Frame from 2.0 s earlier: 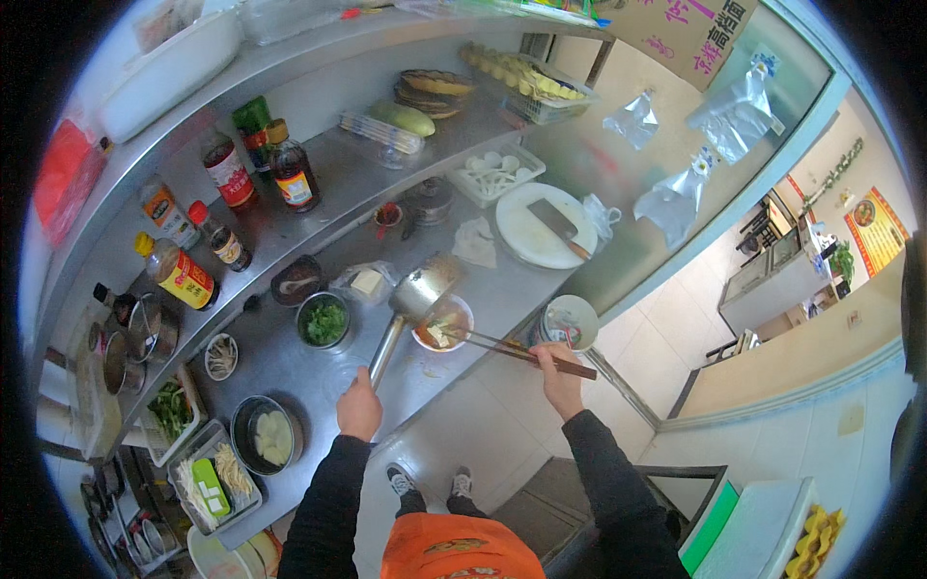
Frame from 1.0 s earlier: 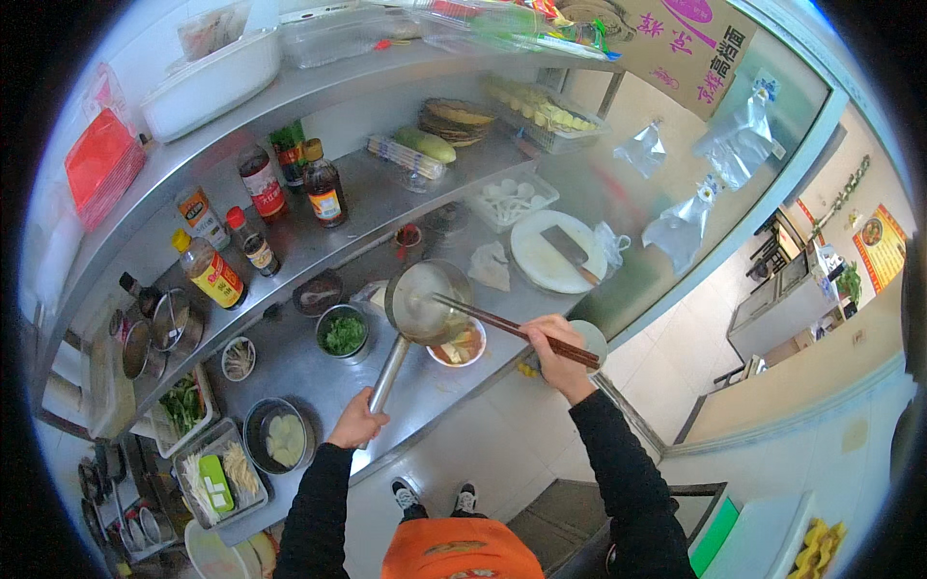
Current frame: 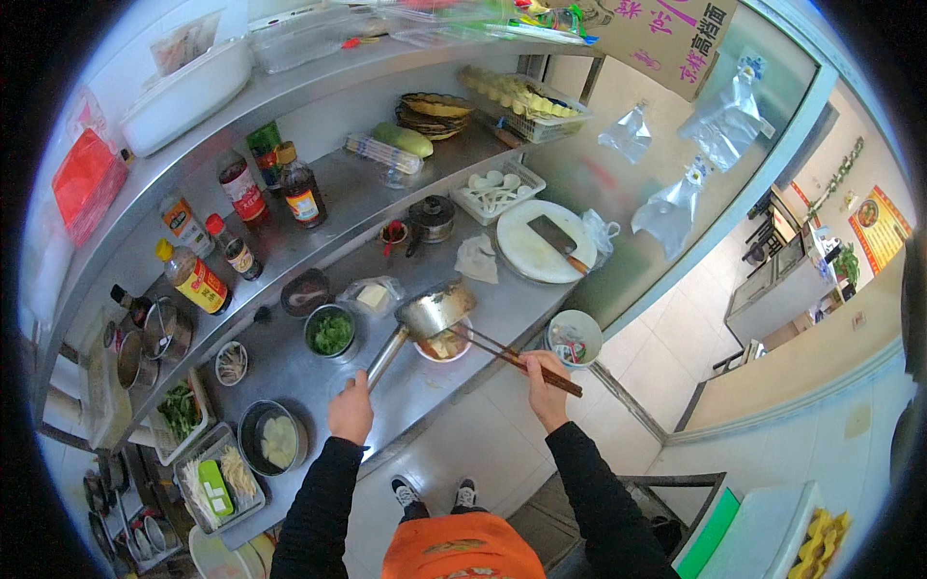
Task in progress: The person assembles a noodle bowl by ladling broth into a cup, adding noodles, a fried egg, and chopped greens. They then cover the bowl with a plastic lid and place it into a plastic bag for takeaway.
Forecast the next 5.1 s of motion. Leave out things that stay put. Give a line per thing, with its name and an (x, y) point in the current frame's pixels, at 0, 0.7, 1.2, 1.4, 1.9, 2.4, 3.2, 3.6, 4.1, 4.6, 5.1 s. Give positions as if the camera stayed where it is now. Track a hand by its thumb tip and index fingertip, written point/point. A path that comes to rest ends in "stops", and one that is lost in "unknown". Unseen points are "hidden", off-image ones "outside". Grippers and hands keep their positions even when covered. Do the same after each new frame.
steel saucepan: (433, 311) (365, 337) (277, 426) (237, 453) (201, 497) (246, 429) outside outside outside outside (602, 474)
long brown chopsticks: (516, 359) (586, 372) (370, 488) (343, 466) (261, 433) stops
left hand: (361, 396)/(360, 384) (370, 457)/(369, 447) (295, 537)/(302, 529) (273, 559)/(275, 550) outside (230, 553)/(239, 542) outside outside outside outside (460, 530)/(480, 532)
right hand: (529, 357)/(521, 358) (646, 387)/(628, 386) (422, 481)/(412, 479) (430, 480)/(410, 484) (290, 480)/(292, 472) (312, 504)/(297, 487) unknown

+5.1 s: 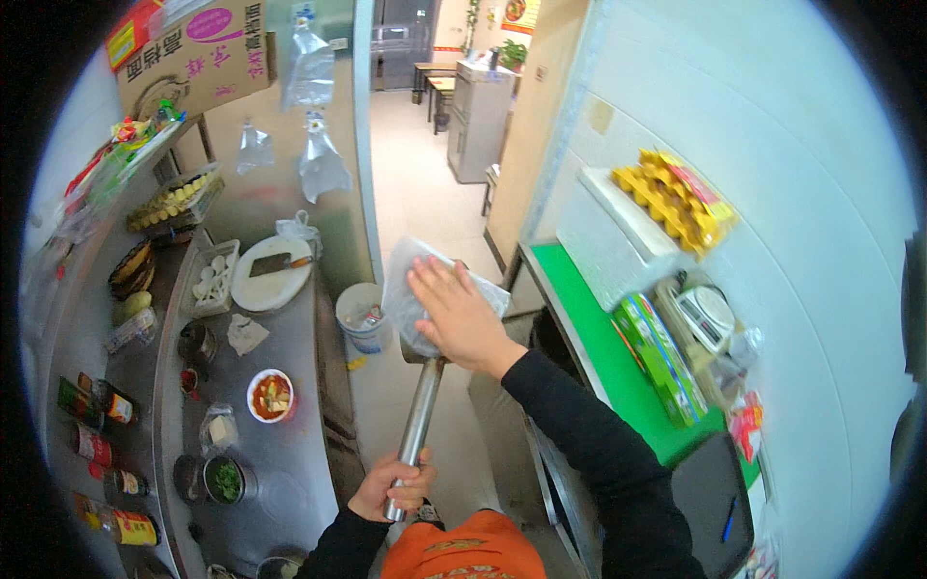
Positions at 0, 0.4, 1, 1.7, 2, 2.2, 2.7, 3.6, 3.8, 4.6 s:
steel saucepan: (426, 350) (352, 268) (299, 251) (277, 281) (269, 296) (264, 372) outside hidden hidden hidden
clear plastic bag: (432, 294) (391, 243) (356, 274) hidden hidden hidden hidden hidden hidden hidden
left hand: (413, 469)/(425, 457) (371, 394)/(363, 386) (332, 305)/(326, 306) (333, 325)/(327, 328) (349, 364)/(342, 366) (381, 450)/(369, 446) outside unknown
right hand: (420, 327)/(418, 278) (391, 242)/(383, 243) (361, 271)/(356, 268) (398, 302)/(398, 307) (419, 302)/(424, 307) (416, 327)/(420, 333) (403, 519)/(404, 519) outside outside outside

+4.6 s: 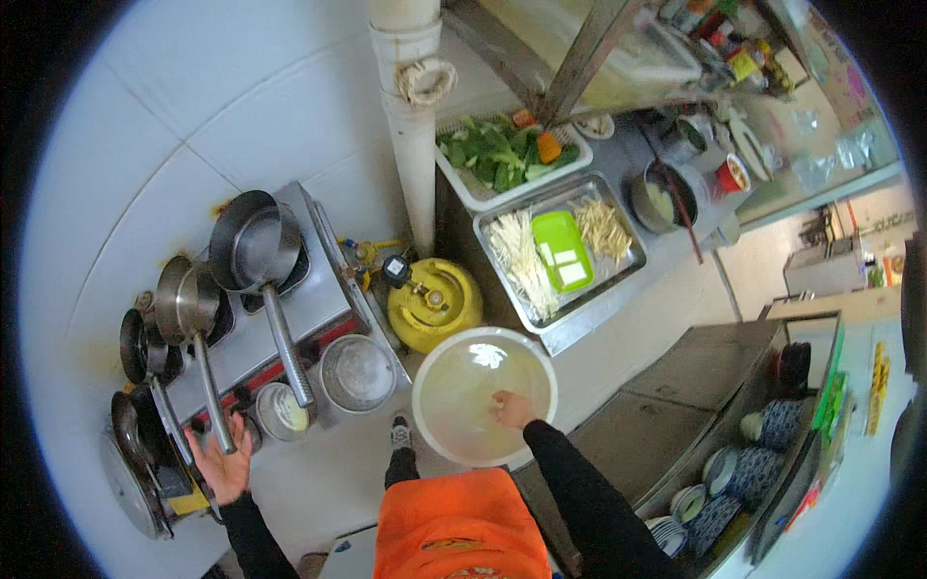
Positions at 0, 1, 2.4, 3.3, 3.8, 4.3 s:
handful of white noodles: hidden (508, 410) (607, 378) (625, 375) (800, 275) (805, 182)
left hand: (186, 427)/(223, 410) (412, 459)/(419, 436) (545, 435)/(567, 386) (640, 399)/(647, 376) (678, 354)/(676, 339) (722, 267)/(718, 262)
right hand: (488, 409)/(495, 396) (522, 429)/(522, 426) (597, 421)/(581, 400) (624, 387)/(622, 377) (805, 284)/(800, 281) (809, 183)/(804, 184)

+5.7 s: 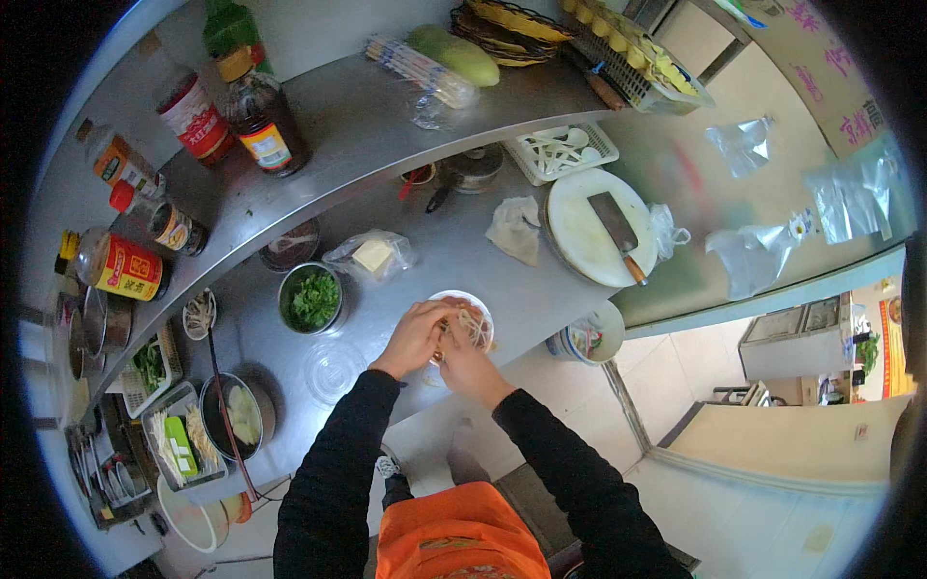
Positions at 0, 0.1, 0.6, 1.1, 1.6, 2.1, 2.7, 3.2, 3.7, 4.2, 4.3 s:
grey-beige rag: (514, 229) (514, 229) (514, 229) (522, 263) (479, 366) (413, 356) (403, 301) (392, 386) (399, 372) (387, 353) (387, 353)
left hand: (433, 327)/(455, 309) (435, 330)/(456, 316) (404, 345)/(418, 326) (379, 421)/(383, 403) (393, 424)/(397, 406) (402, 380)/(392, 355) (410, 321)/(420, 297) (421, 402)/(414, 378) (420, 383)/(407, 352) (261, 467)/(238, 469) (264, 466)/(263, 469)
right hand: (444, 355)/(438, 328) (453, 369)/(440, 348) (540, 303)/(535, 293) (525, 314)/(524, 308) (455, 394)/(460, 388) (415, 409)/(420, 392) (488, 482)/(484, 474) (501, 453)/(498, 447) (491, 454)/(486, 448) (355, 469)/(347, 460) (308, 467)/(294, 458)

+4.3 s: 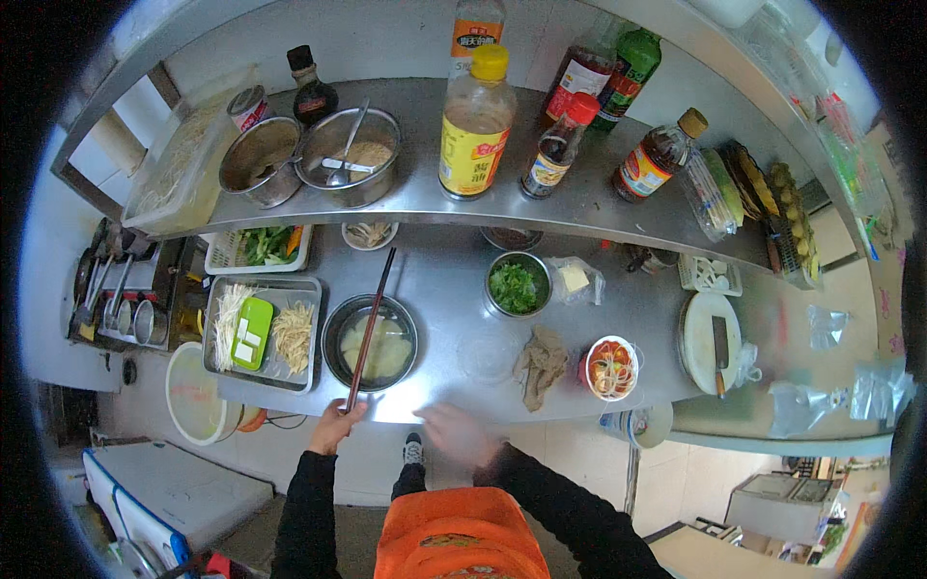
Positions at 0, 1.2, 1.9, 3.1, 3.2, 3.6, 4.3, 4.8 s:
long brown chopsticks: (369, 331) (664, 443) (667, 446) (698, 449) (695, 450) (692, 452) (690, 441) (687, 442)
handful of white noodles: (611, 372) (611, 372) (609, 372) (599, 366) (599, 368) (599, 368) (576, 363) (576, 364)
left hand: (357, 404)/(345, 404) (582, 407)/(580, 411) (600, 342)/(596, 339) (593, 411)/(592, 405) (588, 417)/(589, 411) (583, 412)/(583, 405) (588, 336)/(582, 335) (588, 349)/(581, 342)
right hand: (428, 427)/(416, 412) (659, 445)/(653, 440) (645, 440)/(646, 434) (698, 448)/(687, 448) (696, 449)/(685, 449) (693, 453)/(682, 452) (692, 444)/(681, 443) (686, 446)/(676, 445)

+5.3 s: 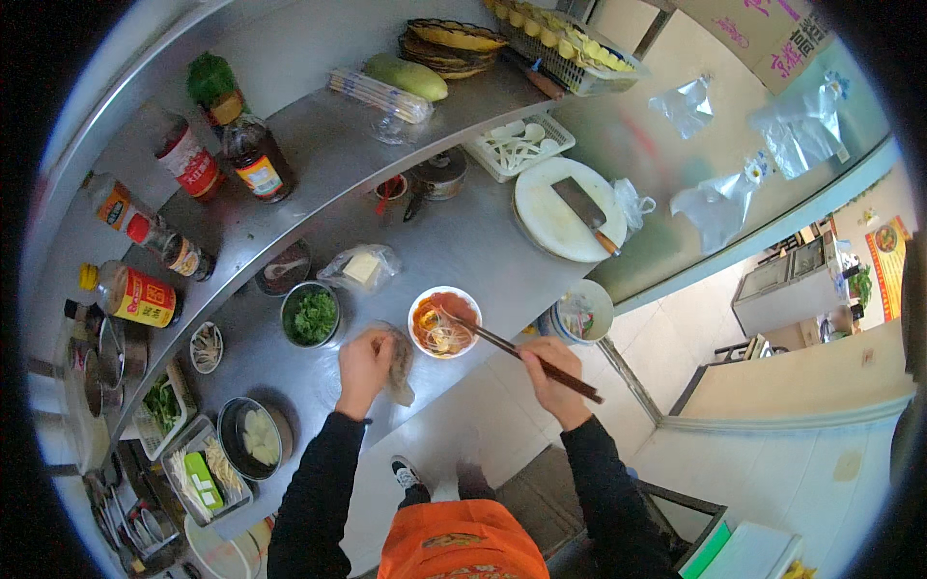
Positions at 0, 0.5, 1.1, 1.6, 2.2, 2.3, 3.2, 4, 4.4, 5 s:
long brown chopsticks: (519, 353) (536, 337) (521, 330) (515, 352) (531, 326) (542, 324) (552, 326) (551, 324) (547, 325) (542, 333)
grey-beige rag: (398, 366) (398, 366) (398, 366) (398, 366) (388, 359) (387, 356) (437, 379) (412, 361) (388, 350) (388, 350)
left hand: (388, 339)/(385, 339) (354, 461)/(355, 460) (373, 480)/(373, 477) (382, 463)/(383, 460) (398, 401)/(391, 382) (397, 386)/(387, 365) (438, 377)/(426, 376) (408, 346)/(396, 358) (363, 377)/(352, 366) (404, 398)/(389, 398)
right hand: (523, 354)/(522, 351) (537, 335)/(537, 338) (516, 328)/(516, 324) (508, 356)/(508, 352) (520, 327)/(518, 322) (530, 323)/(529, 318) (553, 321)/(551, 324) (552, 320)/(550, 319) (551, 321)/(549, 322) (549, 331)/(548, 331)

